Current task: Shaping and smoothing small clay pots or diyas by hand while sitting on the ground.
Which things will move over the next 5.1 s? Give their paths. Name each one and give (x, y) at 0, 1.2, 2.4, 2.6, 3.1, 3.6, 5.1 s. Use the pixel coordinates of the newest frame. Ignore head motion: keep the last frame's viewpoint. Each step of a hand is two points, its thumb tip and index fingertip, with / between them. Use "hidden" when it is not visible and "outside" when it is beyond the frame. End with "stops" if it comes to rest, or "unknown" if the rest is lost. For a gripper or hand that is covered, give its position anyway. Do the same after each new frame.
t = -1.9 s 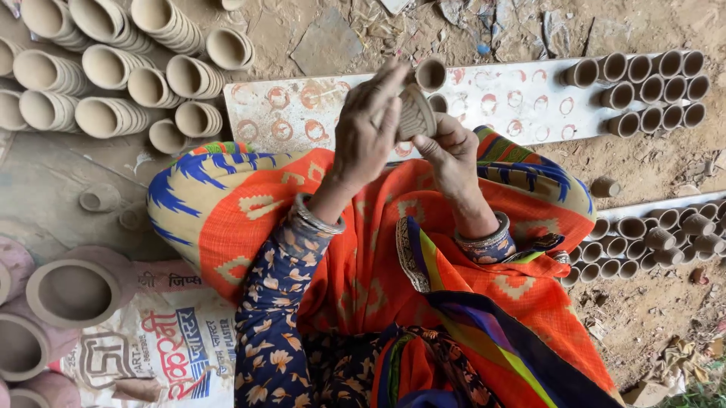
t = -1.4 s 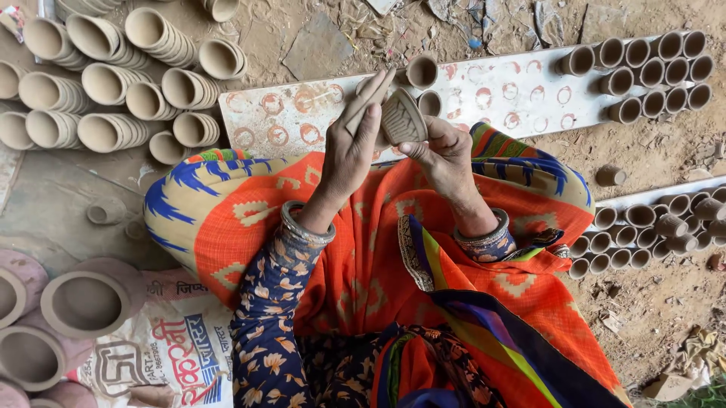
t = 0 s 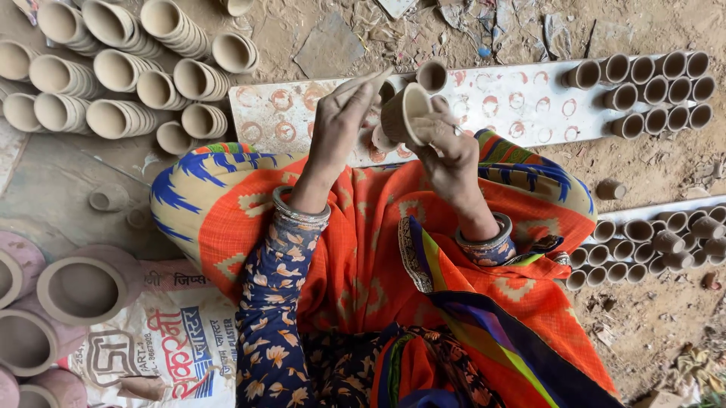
small ribbed clay cup: (405, 114) (99, 360) (186, 275) stops
small ribbed clay cup: (386, 91) (386, 91) (386, 91) (386, 91) (386, 91) (419, 120) (464, 188)
flat clay-covered scraper: (365, 86) (133, 351) (161, 321) (106, 303) (312, 122) (339, 106) (438, 111)
left hand: (368, 86)/(380, 71) (98, 348)/(87, 351) (155, 317)/(138, 310) (59, 300)/(37, 269) (324, 118)/(313, 80) (349, 100)/(344, 60) (419, 97)/(449, 80)
right hand: (407, 142)/(405, 135) (402, 101)/(396, 84) (480, 41)/(482, 43) (468, 72)/(467, 60) (401, 160)/(396, 137) (400, 111)/(394, 108) (443, 186)/(474, 130)

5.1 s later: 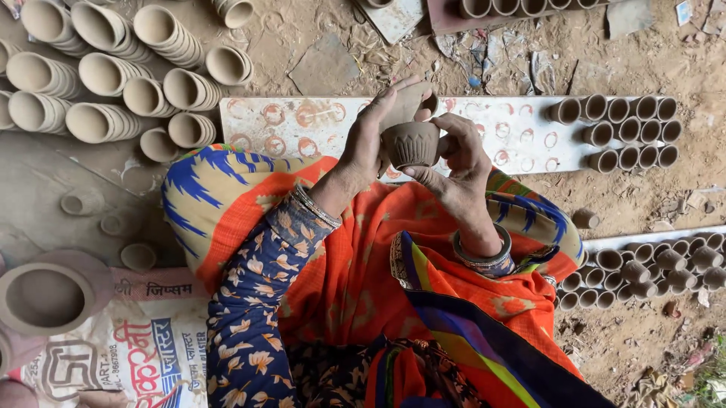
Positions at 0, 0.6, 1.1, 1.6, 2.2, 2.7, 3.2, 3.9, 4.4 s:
small ribbed clay cup: (411, 145) (407, 169) (397, 175) (398, 167) (403, 146) (436, 122) (437, 129) (432, 125) (432, 120)
flat clay-covered scraper: (406, 104) (407, 108) (412, 112) (413, 111) (415, 97) (412, 105) (421, 118) (414, 104) (387, 78)
left hand: (388, 89)/(417, 78) (399, 128)/(433, 79) (407, 128)/(445, 88) (405, 111)/(440, 87) (395, 94)/(427, 73) (400, 99)/(428, 73) (440, 135)/(440, 85) (421, 115)/(428, 68) (375, 88)/(400, 50)
right hand: (407, 174)/(437, 123) (420, 186)/(414, 174) (390, 194)/(431, 152) (380, 194)/(430, 140) (393, 180)/(408, 153) (472, 124)/(442, 104) (431, 142)/(426, 131) (429, 142)/(424, 135) (459, 131)/(436, 109)

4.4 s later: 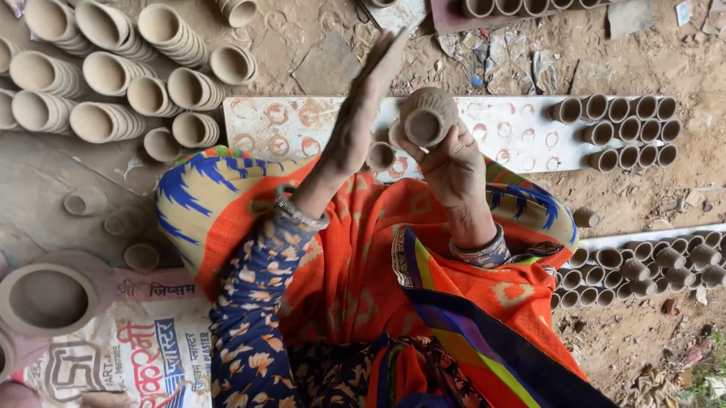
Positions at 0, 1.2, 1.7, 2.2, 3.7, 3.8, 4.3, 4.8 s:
small ribbed clay cup: (429, 117) (425, 117) (422, 113) (434, 110) hidden hidden (410, 113) (416, 108)
flat clay-covered scraper: (383, 74) (389, 89) (355, 64) (424, 121) (399, 93) (418, 123) (368, 83) (389, 107)
left hand: (370, 84)/(397, 44) (406, 94)/(410, 57) (360, 75)/(356, 57) (428, 132)/(427, 82) (402, 105)/(405, 63) (417, 126)/(414, 80) (358, 72)/(375, 33) (406, 121)/(385, 58)
right hand: (456, 128)/(434, 105) (444, 132)/(433, 127) (451, 127)/(435, 118) (432, 126)/(422, 118) (416, 122)/(408, 116) (422, 115)/(410, 110) (447, 112)/(427, 107) (446, 110)/(422, 93)

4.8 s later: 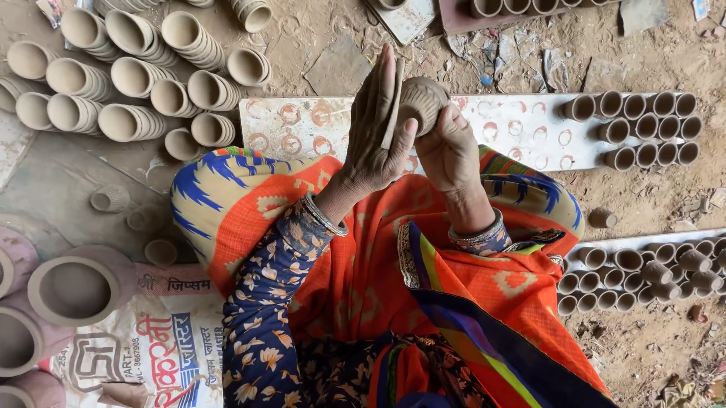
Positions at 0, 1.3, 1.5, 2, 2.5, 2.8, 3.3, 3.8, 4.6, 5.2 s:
small ribbed clay cup: (421, 105) (442, 103) (422, 116) (434, 111) (443, 104) (440, 104) (438, 104) (440, 106) (430, 104) (437, 102)
flat clay-covered scraper: (392, 104) (363, 148) (411, 106) (390, 93) (360, 149) (365, 157) (359, 139) (364, 152) (389, 91) (358, 140)
left hand: (409, 118)/(388, 56) (421, 121)/(422, 88) (406, 112)/(410, 70) (378, 119)/(386, 56) (423, 126)/(434, 90) (425, 133)/(437, 95) (427, 118)/(429, 82) (425, 127)/(430, 89) (390, 105)/(398, 52) (426, 131)/(440, 99)
right hand: (452, 107)/(427, 91) (439, 121)/(435, 105) (434, 125)/(428, 113) (464, 118)/(448, 110) (463, 107)/(446, 99) (465, 105)/(450, 99) (455, 105)/(445, 107) (462, 100)/(447, 97) stops

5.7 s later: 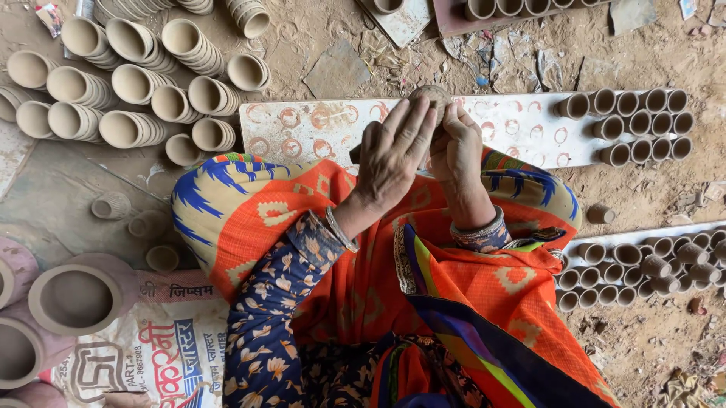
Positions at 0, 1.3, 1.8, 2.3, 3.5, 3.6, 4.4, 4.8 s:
flat clay-covered scraper: (358, 153) (385, 92) (397, 117) (416, 115) (412, 124) (410, 117) (407, 126) (391, 113)
left hand: (418, 129)/(428, 99) (376, 105)/(394, 66) (407, 120)/(407, 85) (422, 134)/(429, 106) (416, 132)/(429, 105) (415, 132)/(428, 102) (417, 128)/(424, 100) (400, 110)/(402, 85)
right hand: (451, 103)/(438, 102) (459, 104)/(440, 95) (452, 110)/(428, 91) (448, 114)/(439, 93) (445, 112)/(436, 96) (443, 112)/(434, 97) (440, 112)/(430, 100) (446, 113)/(428, 92)

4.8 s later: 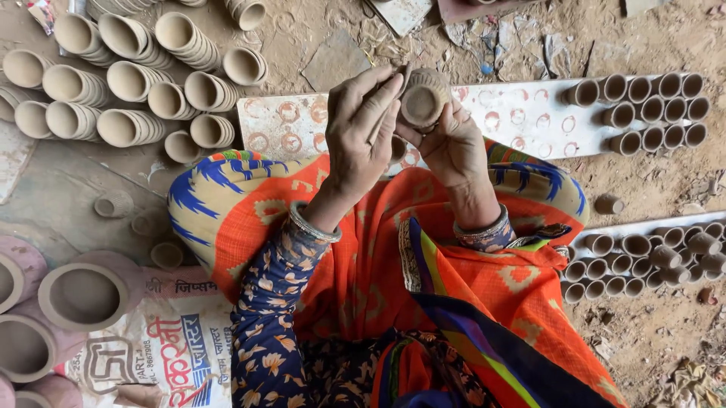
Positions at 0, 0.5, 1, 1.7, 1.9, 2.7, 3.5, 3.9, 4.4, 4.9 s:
flat clay-covered scraper: (389, 107) (415, 126) (345, 143) (344, 139) (348, 146) (366, 87) (349, 157) (349, 157) (352, 148) (352, 150)
left hand: (398, 103)/(400, 77) (419, 134)/(428, 105) (417, 120)/(424, 94) (414, 111)/(421, 84) (418, 123)/(425, 97) (372, 87)/(374, 59) (420, 138)/(429, 112) (419, 131)/(427, 108) (420, 121)/(424, 96) (419, 125)/(425, 101)

